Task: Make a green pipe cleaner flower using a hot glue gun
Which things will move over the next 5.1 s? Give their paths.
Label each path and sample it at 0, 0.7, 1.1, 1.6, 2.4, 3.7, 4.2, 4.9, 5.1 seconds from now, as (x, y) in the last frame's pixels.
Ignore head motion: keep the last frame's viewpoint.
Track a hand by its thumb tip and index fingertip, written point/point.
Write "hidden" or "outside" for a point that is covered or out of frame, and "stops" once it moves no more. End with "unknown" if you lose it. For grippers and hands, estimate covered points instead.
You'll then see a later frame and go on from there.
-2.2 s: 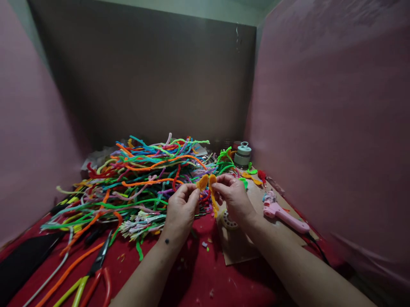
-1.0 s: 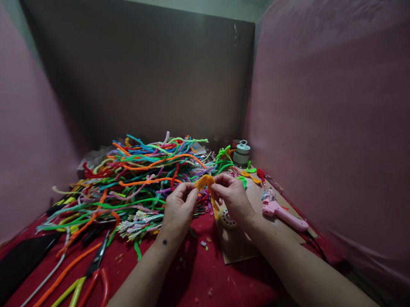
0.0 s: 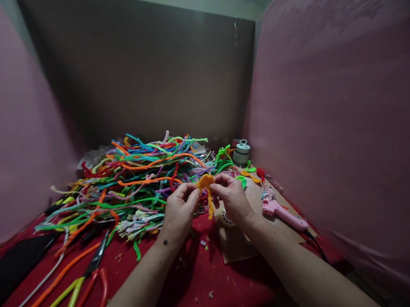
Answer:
left hand: (203, 189)/(202, 191) (203, 190)/(203, 191) (204, 191)/(203, 191) (206, 191)/(204, 193) (206, 191)/(204, 192) (204, 189)/(200, 191) (205, 190)/(200, 192) (200, 188)/(194, 181) (197, 189)/(194, 181)
right hand: (211, 186)/(213, 186) (210, 185)/(213, 186) (211, 186)/(213, 186) (210, 187)/(213, 186) (209, 187)/(211, 187) (203, 191)/(202, 193) (202, 192)/(199, 193) (206, 195)/(201, 197) (206, 193)/(199, 194)

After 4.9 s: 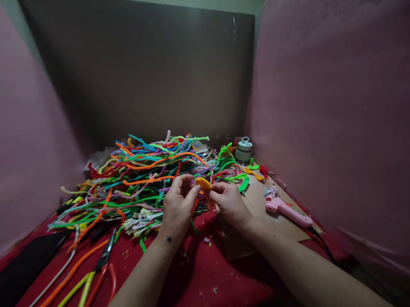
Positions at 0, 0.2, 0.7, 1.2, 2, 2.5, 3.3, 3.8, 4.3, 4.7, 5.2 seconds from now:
joined orange pipe cleaner petals: (203, 183) (203, 184) (203, 184) (205, 184) (205, 186) (203, 188) (204, 192) (205, 191) (203, 187) stops
left hand: (202, 186)/(196, 179) (199, 187)/(196, 180) (203, 185)/(197, 183) (203, 186)/(199, 181) (200, 190)/(201, 184) (198, 189)/(199, 188) (200, 190)/(201, 190) (201, 190)/(202, 189) (186, 181)/(180, 175) (186, 176)/(186, 184) (197, 184)/(196, 185)
right hand: (208, 192)/(203, 195) (208, 191)/(201, 192) (212, 189)/(206, 190) (212, 187)/(207, 187) (210, 191)/(203, 191) (205, 192)/(206, 191) (207, 201)/(210, 196) (208, 200)/(210, 196) (210, 193)/(213, 190) (217, 187)/(214, 189) (218, 185)/(215, 189)

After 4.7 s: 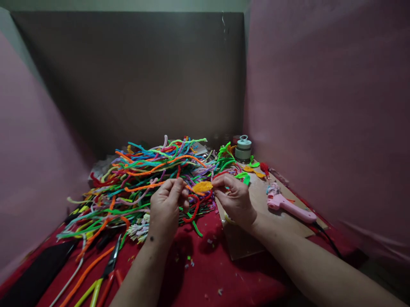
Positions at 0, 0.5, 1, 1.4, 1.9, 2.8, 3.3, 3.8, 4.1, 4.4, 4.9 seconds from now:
left hand: (184, 180)/(186, 188) (196, 187)/(195, 187) (197, 187)/(194, 186) (196, 187)/(192, 185) (196, 188)/(194, 187) (204, 189)/(201, 189) (202, 188)/(195, 187) (201, 196)/(197, 190) stops
right hand: (216, 188)/(213, 190) (217, 186)/(214, 191) (215, 188)/(213, 195) (213, 189)/(210, 192) (211, 189)/(212, 192) (213, 193)/(217, 188) (209, 195)/(213, 191) stops

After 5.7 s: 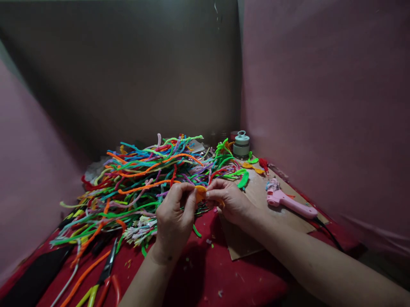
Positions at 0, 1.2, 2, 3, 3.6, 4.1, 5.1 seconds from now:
joined orange pipe cleaner petals: (201, 193) (199, 194) (198, 186) (201, 185) (200, 191) (207, 186) (208, 187)
left hand: (195, 194)/(195, 191) (195, 192)/(195, 190) (192, 188)/(190, 186) (200, 192)/(194, 183) (197, 196)/(199, 199) (210, 198)/(207, 196) (204, 196)/(208, 200)
right hand: (206, 197)/(211, 194) (204, 200)/(209, 195) (205, 191)/(209, 189) (207, 190)/(204, 186) (204, 196)/(205, 186) (210, 191)/(209, 185) (212, 187)/(211, 181)

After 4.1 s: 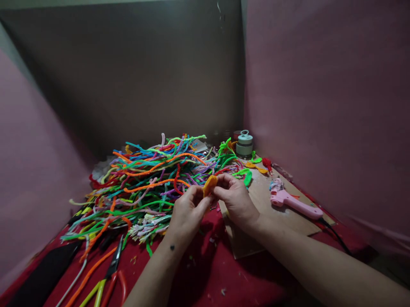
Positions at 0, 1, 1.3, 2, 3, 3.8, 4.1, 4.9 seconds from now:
joined orange pipe cleaner petals: (210, 185) (211, 186) (210, 187) (211, 192) (212, 200) stops
single orange pipe cleaner petal: (250, 165) (250, 165) (250, 165) (250, 165) (250, 165) (257, 155) (256, 143) (205, 192)
left hand: (213, 197)/(210, 195) (207, 196)/(211, 199) (207, 196)/(210, 202) (211, 198)/(208, 210) (209, 201)/(205, 203) (205, 198)/(205, 202) (206, 197)/(207, 201) (215, 197)/(215, 205)
right hand: (213, 190)/(212, 184) (215, 186)/(214, 180) (216, 187)/(213, 181) (228, 165)/(230, 161) (245, 157)/(245, 155) (257, 155)/(259, 153) (259, 145)/(256, 144) (215, 181)/(211, 186)

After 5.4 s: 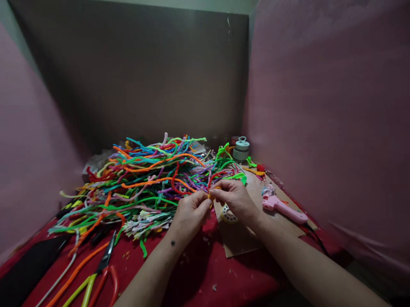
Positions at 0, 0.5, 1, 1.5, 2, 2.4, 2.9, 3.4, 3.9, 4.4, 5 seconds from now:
single orange pipe cleaner petal: (212, 194) (212, 196) (208, 188) (204, 189) (187, 179) (178, 177) (186, 181) stops
pink hot glue gun: (279, 206) (279, 206) (268, 196) (276, 198) (239, 170) (222, 174) (222, 178) stops
left hand: (213, 199)/(211, 208) (216, 199)/(214, 205) (211, 197)/(210, 200) (209, 197)/(208, 201) (193, 186)/(191, 190) (186, 184)/(181, 190) (192, 187)/(185, 194) stops
right hand: (210, 192)/(210, 194) (211, 191)/(213, 195) (263, 194)/(257, 183) (279, 204)/(274, 191) (239, 175)/(231, 174) (220, 179)/(213, 183) (221, 184)/(219, 194) (222, 184)/(220, 195) (221, 184)/(219, 194) stops

